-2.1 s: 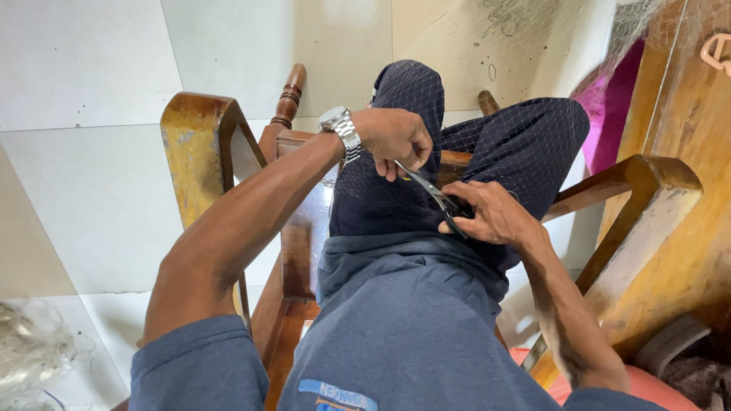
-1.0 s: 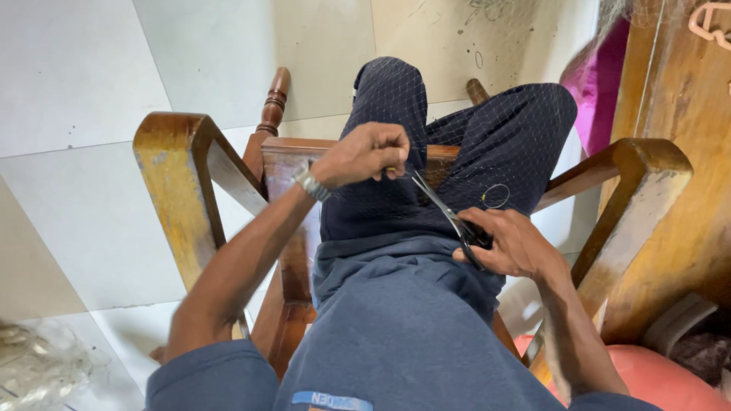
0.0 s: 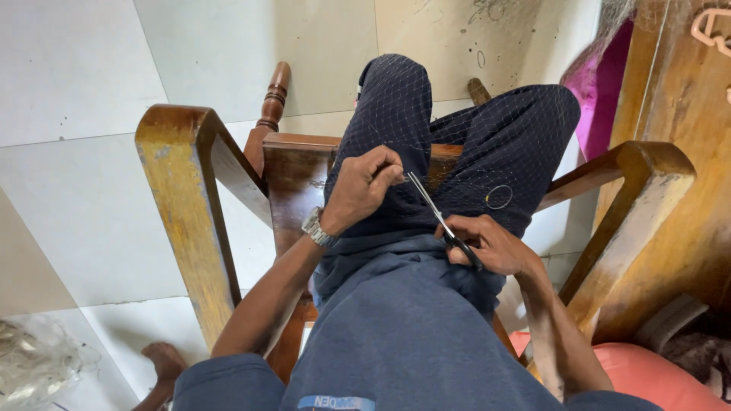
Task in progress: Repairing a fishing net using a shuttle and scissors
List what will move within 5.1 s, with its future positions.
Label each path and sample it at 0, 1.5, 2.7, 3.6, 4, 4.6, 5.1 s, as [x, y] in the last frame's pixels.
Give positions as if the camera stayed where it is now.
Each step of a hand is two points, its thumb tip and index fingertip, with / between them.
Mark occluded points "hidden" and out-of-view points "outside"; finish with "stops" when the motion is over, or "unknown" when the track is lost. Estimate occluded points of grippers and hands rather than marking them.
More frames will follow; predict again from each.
black-handled scissors: [441, 219] [447, 202] [439, 196] [500, 227] [481, 233] [458, 232] [450, 229]
translucent fishing net with rings: [463, 151] [462, 153] [464, 155] [476, 154] [479, 155] [475, 155] [469, 156]
left hand: [401, 165]/[402, 170] [403, 169]/[398, 170] [405, 167]/[402, 169] [416, 188]/[418, 176] [422, 177]/[426, 177] [417, 174]/[420, 179] [415, 170]/[417, 178]
right hand: [447, 253]/[438, 242] [470, 239]/[468, 198] [457, 231]/[454, 194] [510, 269]/[477, 238] [471, 279]/[461, 250] [464, 273]/[443, 257] [453, 266]/[440, 255]

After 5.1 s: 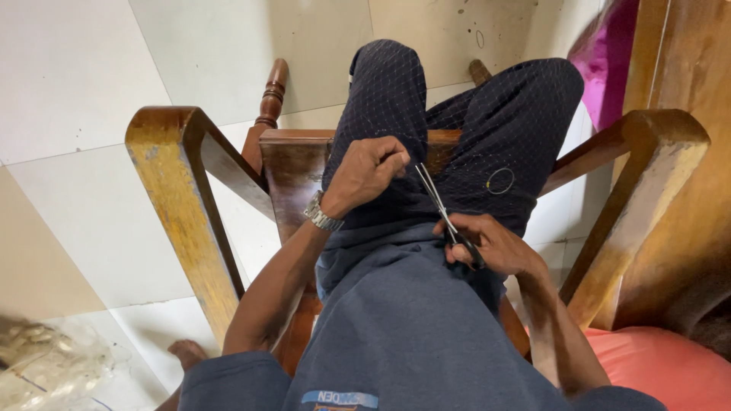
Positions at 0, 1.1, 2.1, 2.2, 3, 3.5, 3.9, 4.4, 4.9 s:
black-handled scissors: [444, 213] [435, 197] [451, 196] [450, 194] [443, 185] [514, 196] [509, 197] [485, 218] [464, 209]
translucent fishing net with rings: [459, 137] [464, 137] [469, 136] [468, 136] [469, 137] [471, 136] stops
left hand: [405, 156]/[408, 163] [404, 162]/[404, 164] [410, 159]/[405, 162] [409, 161]/[406, 162] [411, 163]/[402, 169] [404, 150]/[408, 155] [430, 160]/[431, 152] [425, 164]/[427, 161] [422, 167]/[423, 165]
right hand: [448, 251]/[436, 241] [433, 237]/[432, 214] [472, 231]/[470, 199] [471, 232]/[472, 198] [465, 221]/[468, 188] [507, 236]/[515, 210] [504, 241]/[511, 214] [484, 260]/[483, 233] [475, 248]/[478, 211]

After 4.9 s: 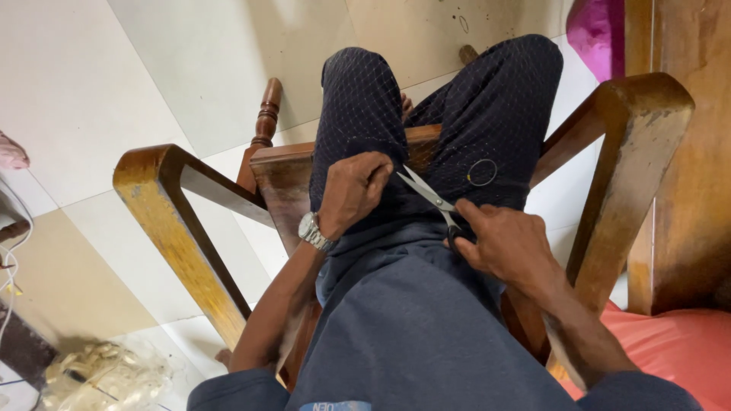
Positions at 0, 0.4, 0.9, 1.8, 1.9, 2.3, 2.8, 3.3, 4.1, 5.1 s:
black-handled scissors: [441, 204] [439, 187] [441, 184] [411, 183] [412, 181] [417, 180] [510, 170] [649, 193] [627, 195] [627, 195]
translucent fishing net with rings: [441, 130] [441, 129] [442, 127] [442, 127] [441, 126] [442, 127] [442, 124] [441, 124] [432, 122] [453, 111]
left hand: [390, 168]/[392, 166] [389, 168]/[388, 169] [390, 169]/[385, 174] [385, 172]/[377, 179] [386, 174]/[377, 179] [389, 173]/[380, 177] [378, 155]/[376, 160] [369, 157]/[370, 153] [295, 212]/[293, 206] [313, 75]/[319, 61]
right hand: [456, 243]/[456, 204] [465, 226]/[462, 184] [475, 210]/[470, 177] [450, 186]/[447, 181] [450, 187]/[449, 181] [457, 192]/[452, 180] [527, 217]/[530, 172] [614, 222]/[657, 201] [639, 231]/[688, 204] [505, 168]/[497, 178]

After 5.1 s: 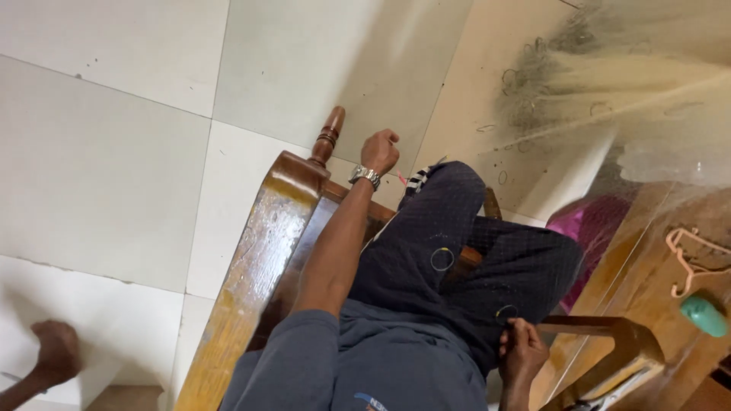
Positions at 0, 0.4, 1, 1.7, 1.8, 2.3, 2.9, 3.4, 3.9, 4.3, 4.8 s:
pink netting shuttle: [402, 179] [405, 201] [415, 264] [559, 389] [566, 385] [635, 357] [459, 291] outside [398, 393] [407, 388] [453, 282]
translucent fishing net with rings: [497, 253] [489, 246] [512, 263] [512, 263] [512, 263] [492, 267] [482, 265] [481, 270] [478, 263] [488, 267] [488, 267]
left hand: [388, 150]/[397, 141] [387, 190]/[397, 183] [439, 273]/[440, 271] [439, 312]/[443, 298] [433, 294]/[441, 272] [432, 313]/[424, 311] [421, 315]/[413, 315] [419, 315]/[412, 318] [425, 255]/[411, 249] [422, 261]/[418, 258] [412, 264]/[412, 257]
right hand: [520, 319]/[509, 322] [521, 313]/[511, 316] [487, 351]/[496, 305] [560, 387]/[545, 366] [570, 380]/[548, 368] [626, 366]/[606, 334] [470, 300]/[463, 294] outside [408, 398]/[393, 396] [417, 392]/[401, 386] [440, 290]/[442, 290]

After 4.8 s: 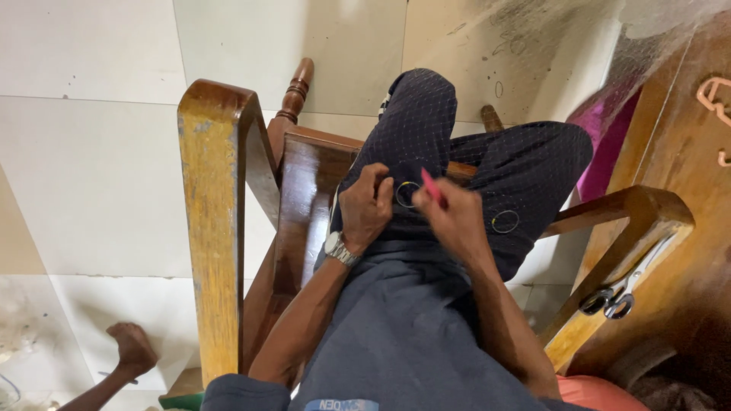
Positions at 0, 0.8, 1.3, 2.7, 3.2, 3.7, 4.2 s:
pink netting shuttle: [433, 188] [435, 159] [429, 157] [423, 160] [436, 180] [432, 181] [426, 185]
left hand: [389, 178]/[387, 171] [386, 176]/[389, 165] [394, 172]/[396, 169] [399, 227]/[384, 224] [398, 205]/[401, 196] [392, 202]/[397, 200] [392, 209]/[392, 207]
right hand: [419, 198]/[423, 199] [405, 173]/[405, 173] [400, 173]/[402, 172] [398, 183]/[397, 182] [405, 198]/[406, 197] [401, 200]/[402, 200] [400, 204]/[401, 204]

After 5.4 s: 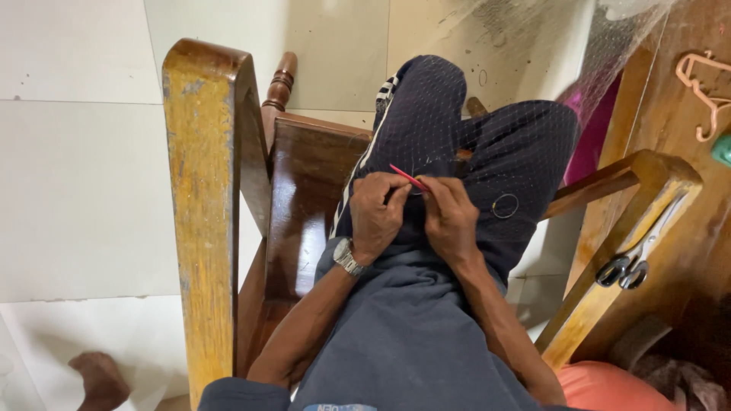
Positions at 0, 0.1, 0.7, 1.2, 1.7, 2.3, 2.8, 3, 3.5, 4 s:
pink netting shuttle: [409, 178] [395, 169] [334, 318] [262, 371] [251, 354] [239, 348] [241, 341] [241, 338] [239, 337] [279, 321]
translucent fishing net with rings: [473, 148] [474, 149] [471, 146] [464, 147] [466, 148] [464, 146] [461, 139] [459, 135] stops
left hand: [410, 185]/[408, 184] [411, 186]/[409, 183] [392, 188]/[392, 180] [389, 187]/[393, 182] [407, 190]/[404, 183] [408, 189]/[403, 182] [403, 180]/[402, 180] [399, 175]/[398, 176] stops
right hand: [425, 190]/[420, 178] [419, 184]/[414, 163] [354, 294]/[338, 291] [294, 341]/[277, 347] [282, 332]/[263, 329] [271, 334]/[248, 329] [269, 331]/[250, 324] [270, 325]/[250, 320] [269, 315]/[243, 320] [281, 317]/[248, 338]

